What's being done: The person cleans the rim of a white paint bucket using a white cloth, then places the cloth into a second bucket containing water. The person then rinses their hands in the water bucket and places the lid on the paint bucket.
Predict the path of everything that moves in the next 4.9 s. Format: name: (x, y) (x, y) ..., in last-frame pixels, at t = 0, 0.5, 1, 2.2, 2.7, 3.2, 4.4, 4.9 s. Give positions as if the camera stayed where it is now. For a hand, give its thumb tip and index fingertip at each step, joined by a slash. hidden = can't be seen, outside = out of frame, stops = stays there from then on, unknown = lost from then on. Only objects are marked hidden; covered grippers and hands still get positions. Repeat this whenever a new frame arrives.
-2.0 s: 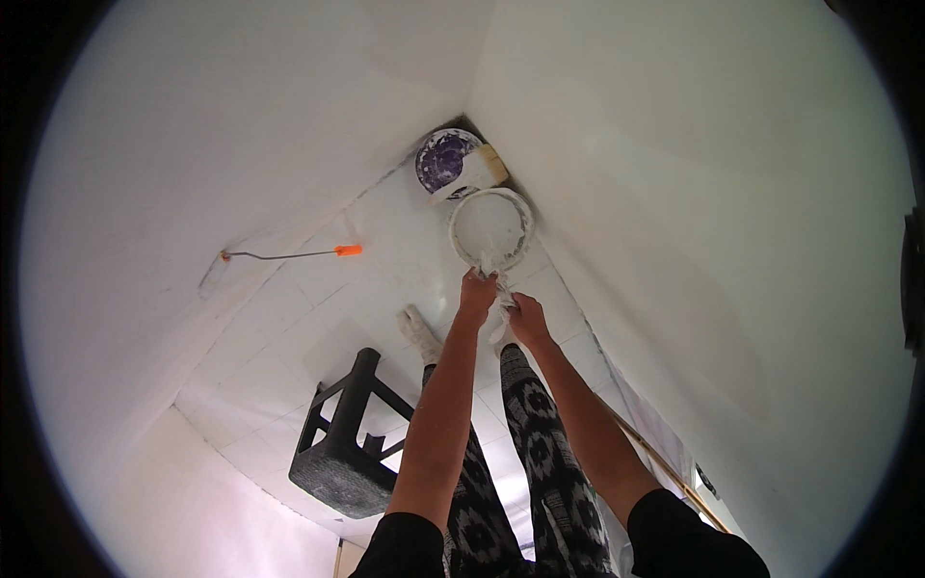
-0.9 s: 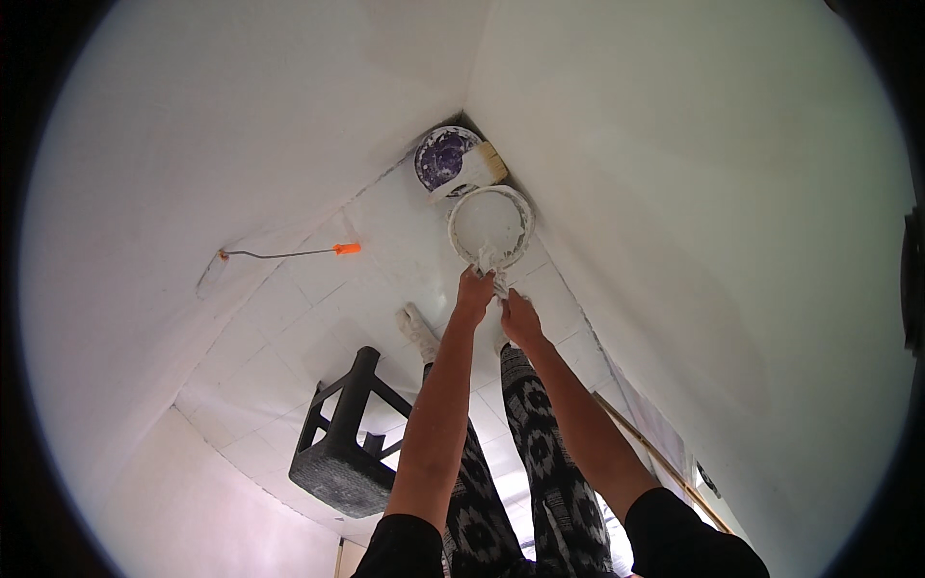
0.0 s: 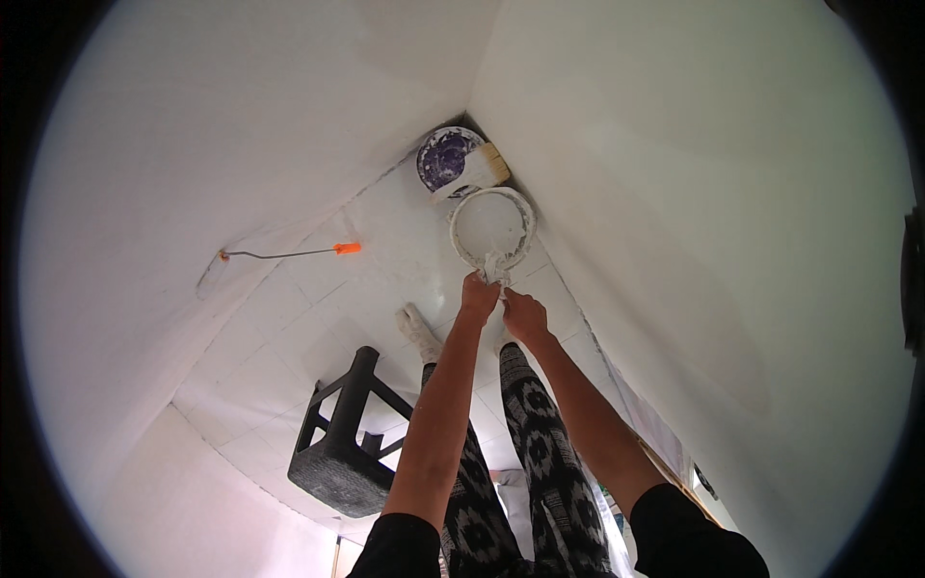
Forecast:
left hand: (500, 284)/(497, 275) (498, 271)/(494, 261) (503, 279)/(495, 263) (498, 296)/(489, 287) (495, 291)/(488, 284) (496, 288)/(491, 280) (503, 300)/(500, 294) (502, 296)/(495, 292)
right hand: (508, 303)/(506, 297) (504, 291)/(511, 282) (509, 294)/(507, 289) (492, 274)/(492, 271) (495, 270)/(492, 268) (501, 269)/(499, 265) (504, 273)/(513, 276) (501, 269)/(503, 272)

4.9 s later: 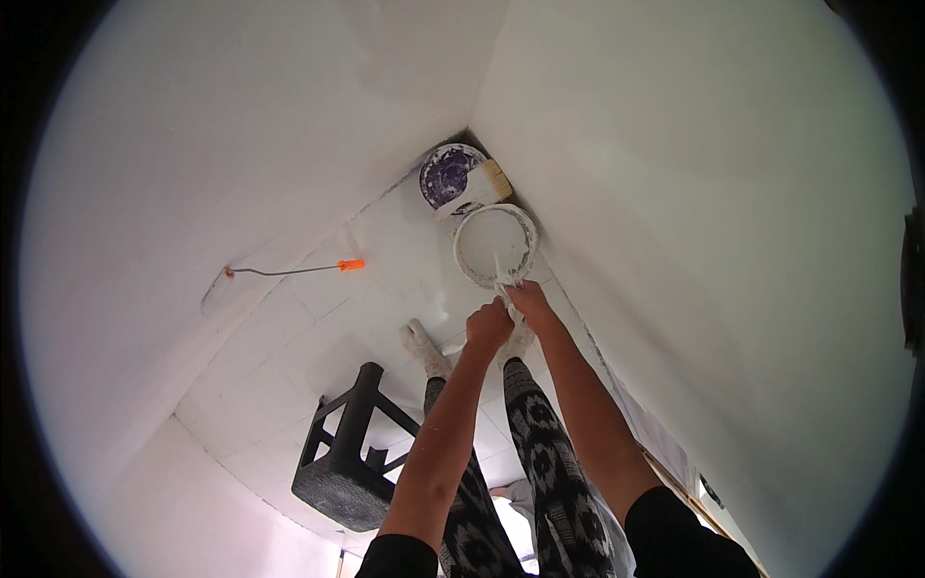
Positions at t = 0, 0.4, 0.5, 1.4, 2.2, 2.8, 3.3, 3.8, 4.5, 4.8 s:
left hand: (505, 313)/(498, 309) (493, 300)/(484, 303) (490, 299)/(483, 303) (512, 293)/(503, 297) (495, 301)/(487, 306) (497, 303)/(487, 306) (493, 302)/(482, 308) (498, 301)/(489, 308) (509, 299)/(501, 306) (500, 301)/(494, 308)

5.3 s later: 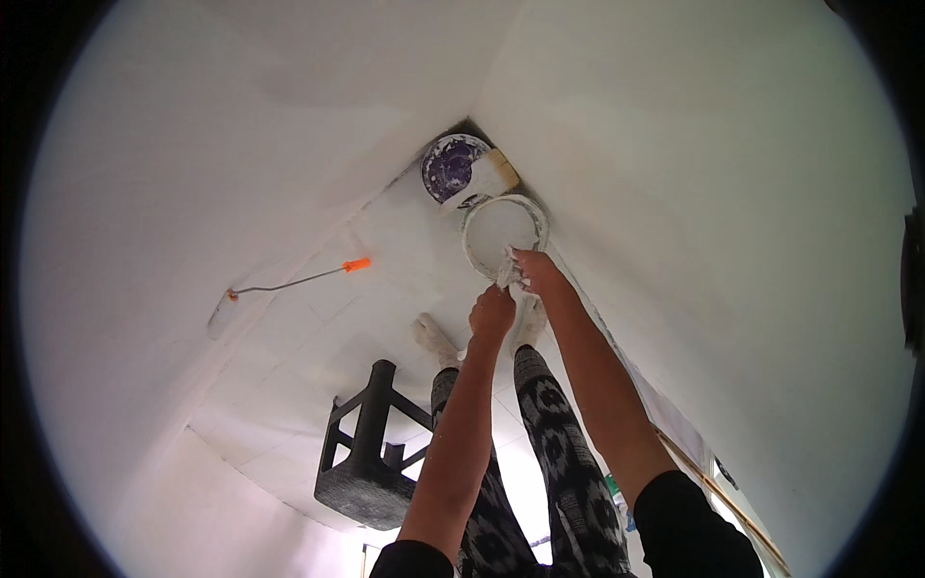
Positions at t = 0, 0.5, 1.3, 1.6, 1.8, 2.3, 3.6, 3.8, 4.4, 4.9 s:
paint-soaked white cloth: (507, 272) (502, 276) (509, 271) (518, 267) (512, 271) (519, 267) (498, 268) (500, 266) (448, 169) (439, 158)
left hand: (506, 288)/(500, 295) (500, 290)/(492, 290) (514, 291)/(508, 293) (522, 284)/(515, 286) (510, 286)/(501, 289) (522, 285)/(512, 288) (474, 261)/(488, 257) (486, 281)/(475, 275) (439, 199)/(428, 182) (454, 186)/(436, 180)
right hand: (511, 253)/(510, 258) (495, 274)/(502, 275) (512, 269)/(514, 267) (518, 261)/(517, 260) (511, 256)/(507, 260) (513, 254)/(513, 255) (533, 234)/(525, 236) (530, 233)/(520, 234) (532, 238)/(519, 236) (558, 242)/(544, 237)

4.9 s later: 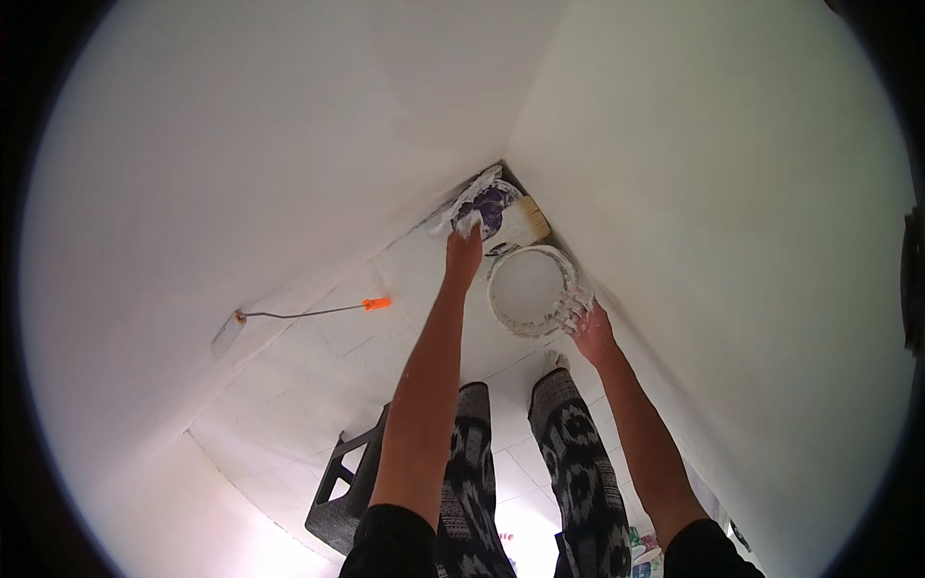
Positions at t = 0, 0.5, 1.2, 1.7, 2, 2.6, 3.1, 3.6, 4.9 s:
small white paint bucket: (530, 290) (538, 288) (499, 327) (468, 336) (469, 330) stops
left hand: (482, 228)/(464, 221) (497, 289)/(485, 270) (455, 328)/(441, 313) (433, 341)/(423, 326) (438, 335)/(428, 323) (520, 300)/(509, 283) (519, 271)/(518, 268) (531, 268)/(526, 265) (546, 281)/(541, 274)
right hand: (586, 295)/(573, 289) (575, 303)/(585, 297) (535, 352)/(554, 334) (501, 354)/(518, 336) (501, 344)/(516, 327) (529, 318)/(540, 305) (526, 288)/(528, 283) (514, 273)/(518, 268) (533, 274)/(536, 270)

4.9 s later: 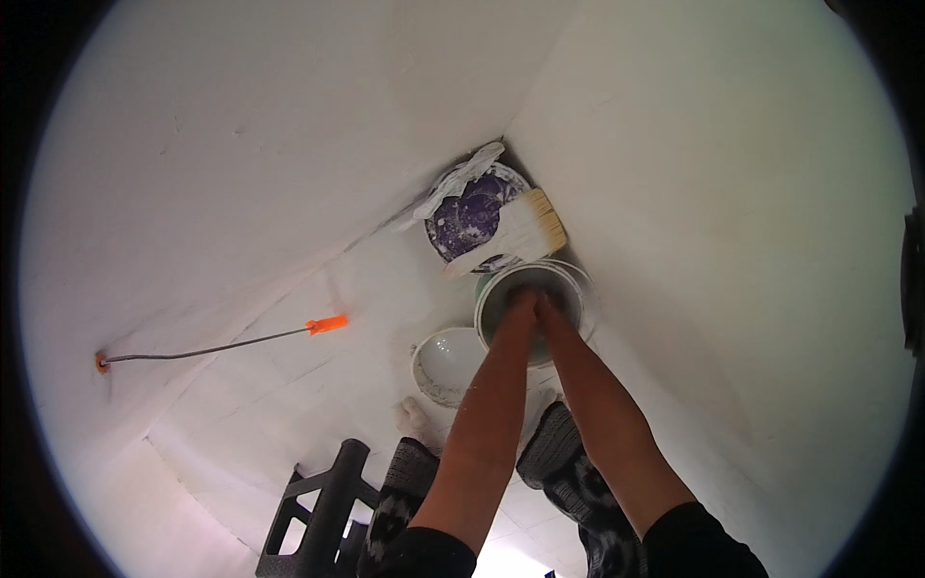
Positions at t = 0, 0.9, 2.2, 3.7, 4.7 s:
left hand: (530, 303)/(524, 293) (519, 307)/(513, 302) (504, 288)/(495, 285) (516, 285)/(499, 283) (510, 286)/(503, 292)
right hand: (515, 295)/(518, 289) (499, 308)/(502, 302) (519, 320)/(523, 317) (527, 292)/(541, 287) (518, 289)/(523, 289)

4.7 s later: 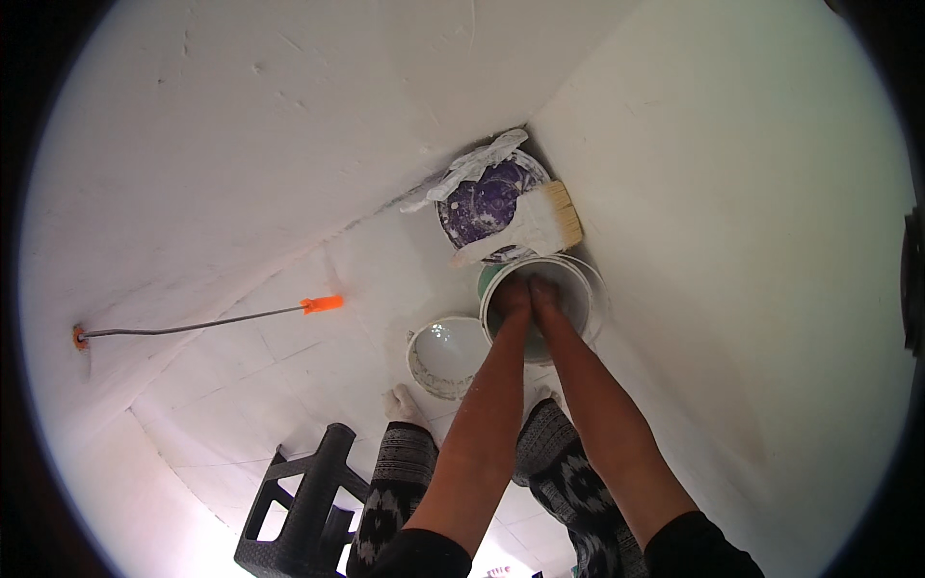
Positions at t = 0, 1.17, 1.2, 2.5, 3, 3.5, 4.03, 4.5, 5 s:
small pale sponge: hidden hidden hidden hidden hidden (532, 314) (517, 331) (427, 354) (394, 362)
left hand: (519, 279)/(511, 284) (513, 285)/(502, 281) (520, 286)/(511, 282) (524, 297)/(522, 291) (515, 304)/(518, 296) (515, 314)/(512, 308) (491, 342)/(494, 322) (408, 361)/(410, 341) (383, 375)/(382, 358)
right hand: (527, 283)/(531, 284) (513, 311)/(519, 306) (518, 313)/(524, 307) (525, 306)/(530, 298) (530, 285)/(530, 286) (554, 305)/(546, 311) (556, 318)/(544, 322) (561, 345)/(553, 341) (535, 359)/(533, 355)

